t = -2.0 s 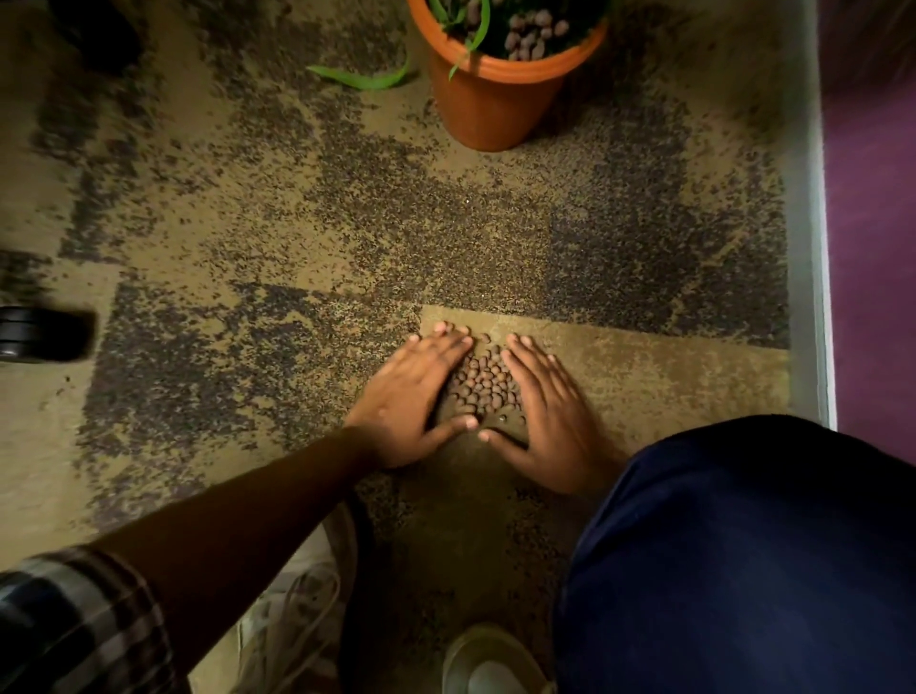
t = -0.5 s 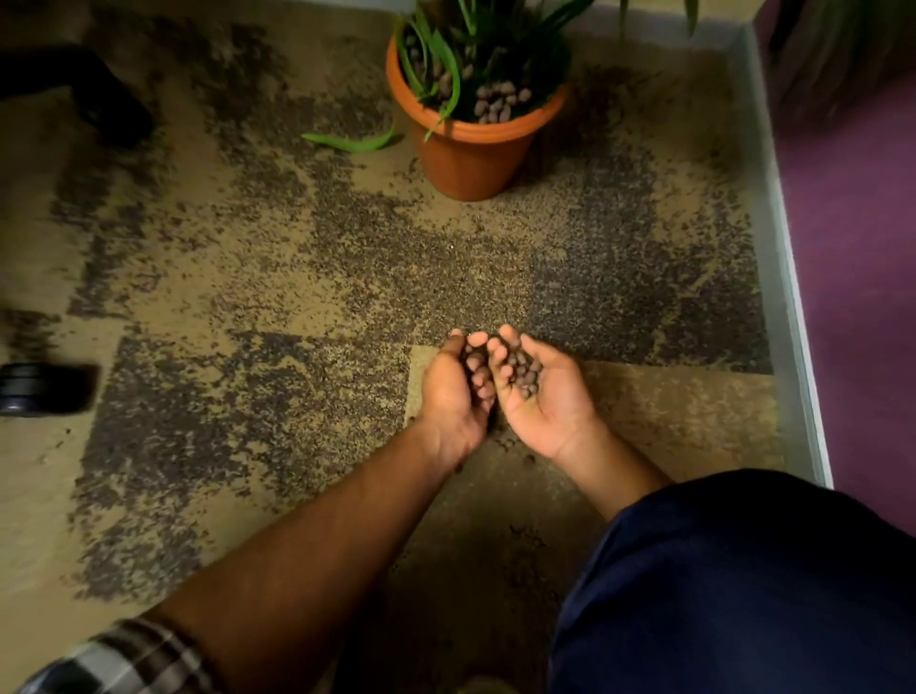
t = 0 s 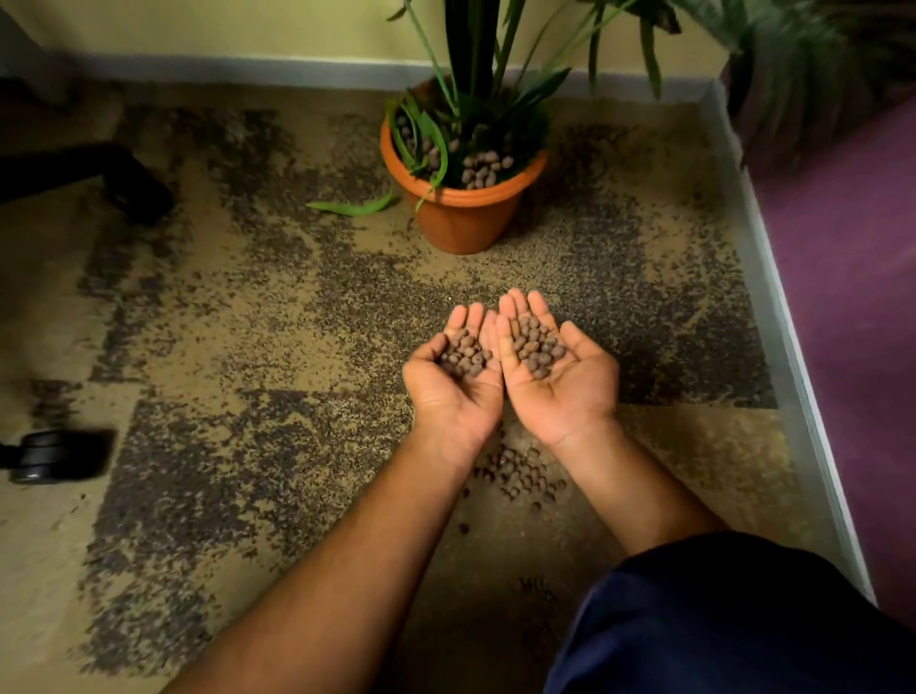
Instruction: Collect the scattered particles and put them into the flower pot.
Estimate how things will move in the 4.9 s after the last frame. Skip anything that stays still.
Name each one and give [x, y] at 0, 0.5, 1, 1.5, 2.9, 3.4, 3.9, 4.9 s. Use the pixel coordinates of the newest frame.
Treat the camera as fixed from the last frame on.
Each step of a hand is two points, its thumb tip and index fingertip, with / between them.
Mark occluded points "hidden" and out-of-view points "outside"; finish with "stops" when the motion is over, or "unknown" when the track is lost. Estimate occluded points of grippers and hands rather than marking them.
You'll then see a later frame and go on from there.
brown clay pebbles: [501, 351] [578, 157] [470, 144] [503, 470] [503, 470] [503, 470] [503, 470] [494, 478]
long green leaf: [438, 149] [438, 149] hidden hidden [335, 253] [327, 278] stops
left hand: [455, 334]/[477, 306] [357, 165]/[383, 125] [393, 51]/[443, 66] [374, 33]/[446, 101] [344, 279]/[336, 274] [451, 436]/[435, 379] [456, 473]/[429, 411] [495, 504]/[481, 443]
right hand: [553, 326]/[520, 297] [615, 131]/[571, 102] [577, 49]/[527, 57] [595, 30]/[545, 59] [638, 312]/[665, 298] [517, 400]/[517, 371] [481, 416]/[488, 368] [485, 474]/[485, 428]

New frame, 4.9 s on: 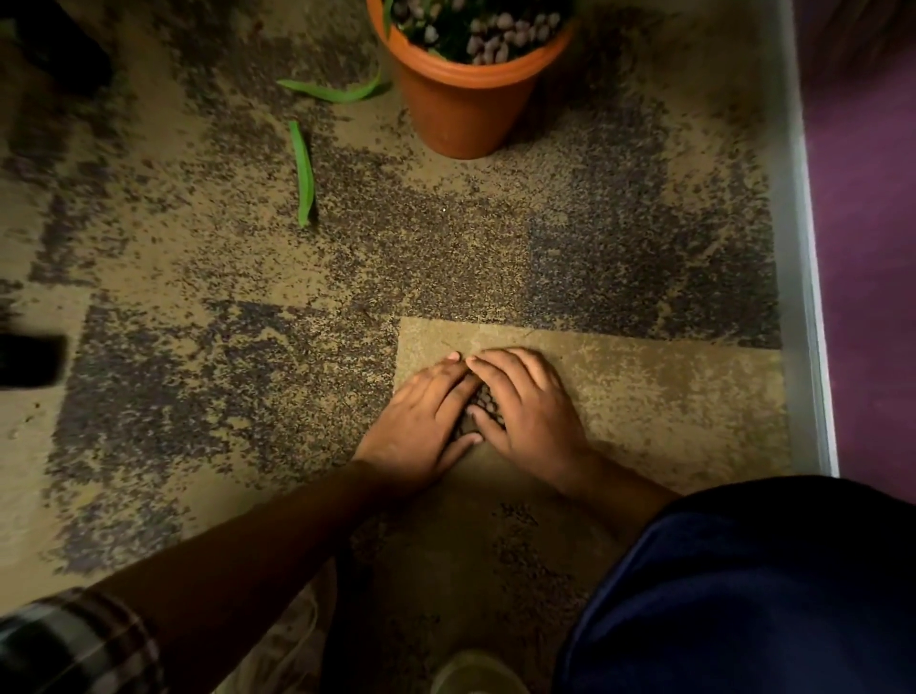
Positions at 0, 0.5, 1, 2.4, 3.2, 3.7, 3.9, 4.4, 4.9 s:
brown clay pebbles: [482, 406] [474, 397] [484, 385] [516, 328] [526, 262] outside outside [484, 28] [532, 406]
left hand: [482, 432]/[470, 370] [467, 410]/[461, 391] [484, 394]/[480, 374] [464, 284]/[502, 274] [461, 236]/[484, 218] outside outside outside outside
right hand: [473, 402]/[475, 355] [474, 396]/[493, 395] [483, 382]/[508, 394] [541, 296]/[510, 278] [551, 218]/[523, 201] outside outside outside outside

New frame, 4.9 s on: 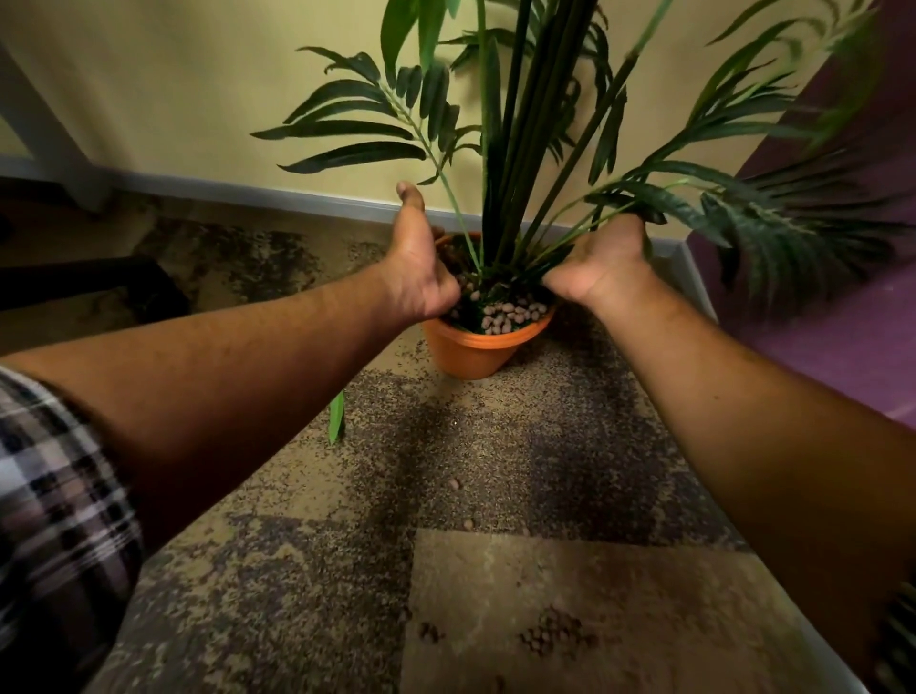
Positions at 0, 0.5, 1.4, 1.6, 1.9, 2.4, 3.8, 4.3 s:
brown clay pebbles: [501, 312] [501, 312] [501, 312] [501, 312] [501, 312] hidden [516, 667] [557, 683]
left hand: [416, 182]/[460, 240] [402, 198]/[453, 246] [380, 384]/[398, 381] [451, 494]/[442, 446] [478, 546]/[471, 469] [444, 596]/[439, 536] [507, 676]/[501, 596] [522, 656]/[527, 617]
right hand: [609, 191]/[538, 204] [620, 228]/[553, 236] [535, 423]/[543, 405] [502, 468]/[515, 426] [488, 551]/[480, 527] [482, 634]/[457, 579] [511, 660]/[503, 630] [564, 687]/[540, 645]

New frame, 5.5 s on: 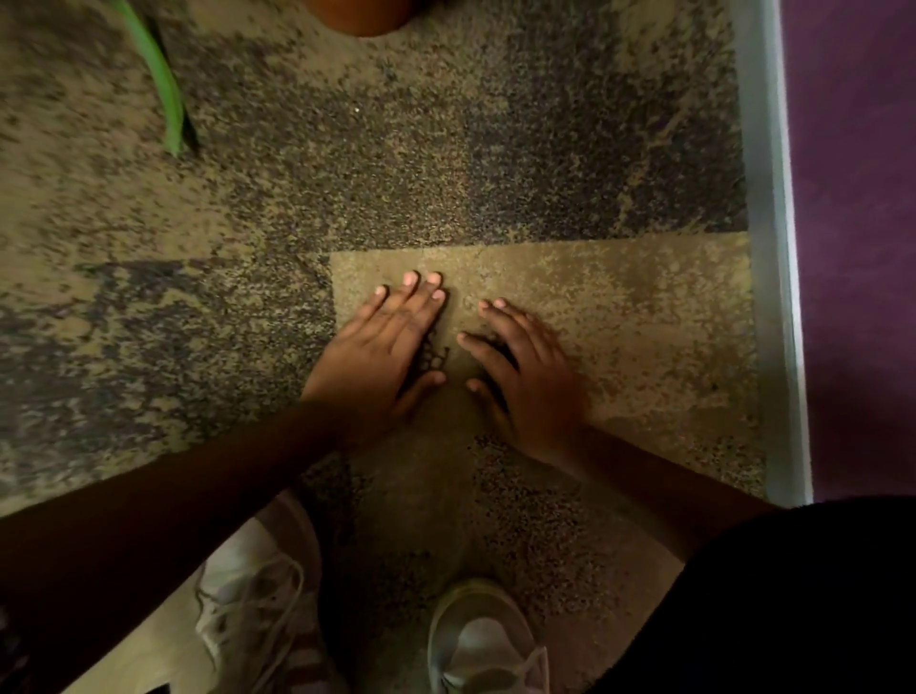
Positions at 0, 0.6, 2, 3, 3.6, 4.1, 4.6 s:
brown clay pebbles: [437, 355] [506, 361] [507, 322] outside outside [493, 345] [493, 345]
left hand: [443, 369]/[430, 289] [501, 389]/[476, 311] [488, 347]/[493, 330] outside outside [363, 161]/[375, 140] [441, 407]/[421, 335]
right hand: [471, 374]/[466, 329] [501, 406]/[504, 320] [525, 331]/[525, 314] outside outside [589, 205]/[596, 173] [638, 370]/[681, 342]

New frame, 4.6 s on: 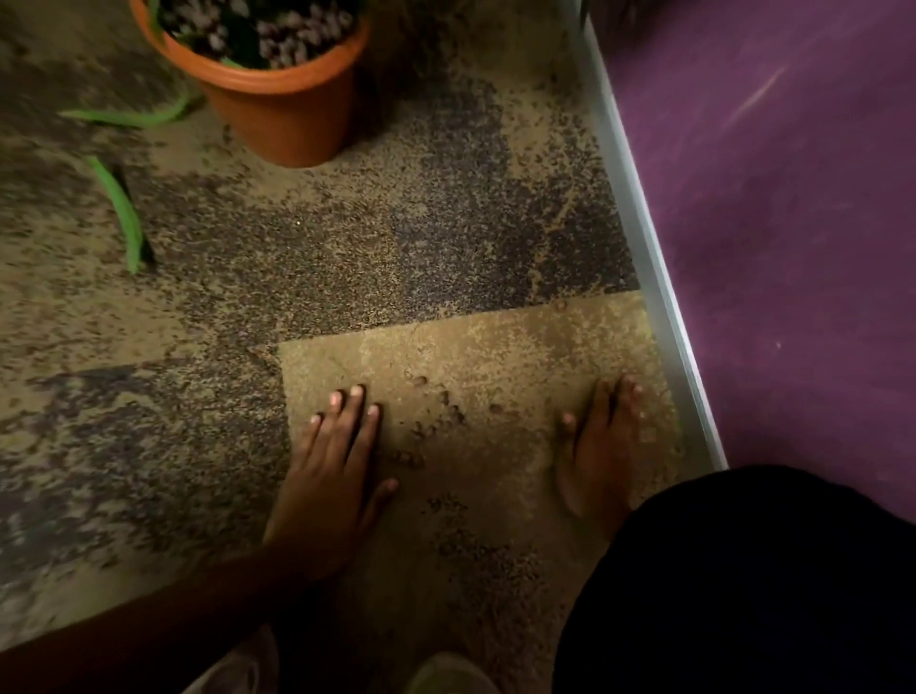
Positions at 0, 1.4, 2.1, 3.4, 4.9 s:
brown clay pebbles: [441, 412] [430, 430] [417, 436] [345, 311] [285, 34]
left hand: [392, 474]/[369, 408] [383, 471]/[392, 452] [393, 459]/[396, 442] [358, 318]/[365, 314] outside
right hand: [570, 417]/[604, 388] [500, 433]/[471, 419] [479, 471]/[435, 444] [433, 274]/[428, 262] outside

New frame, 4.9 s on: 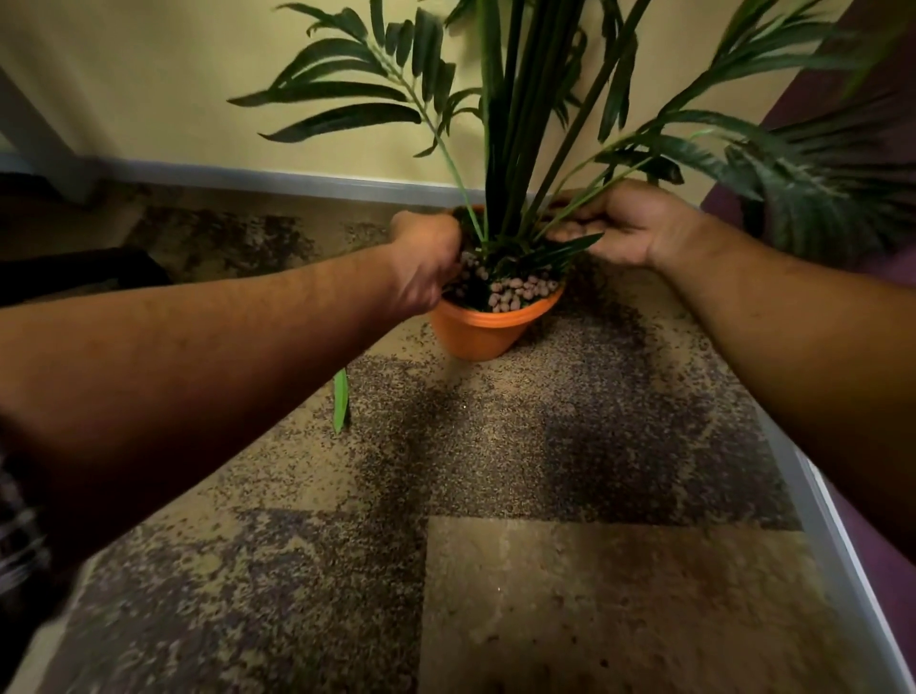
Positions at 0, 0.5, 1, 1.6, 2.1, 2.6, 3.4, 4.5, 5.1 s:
left hand: [468, 227]/[460, 227] [393, 287]/[410, 283] [428, 513]/[408, 449] [453, 454]/[431, 398] [452, 454]/[432, 396] [449, 447]/[432, 394] [408, 689]/[430, 593] [528, 666]/[524, 647] [542, 612]/[564, 608]
right hand: [572, 219]/[542, 202] [621, 284]/[605, 270] [634, 401]/[666, 376] [636, 331]/[680, 312] [606, 316]/[602, 297] [596, 353]/[581, 352] outside/[523, 650] [632, 687]/[606, 664] [574, 656]/[568, 629]

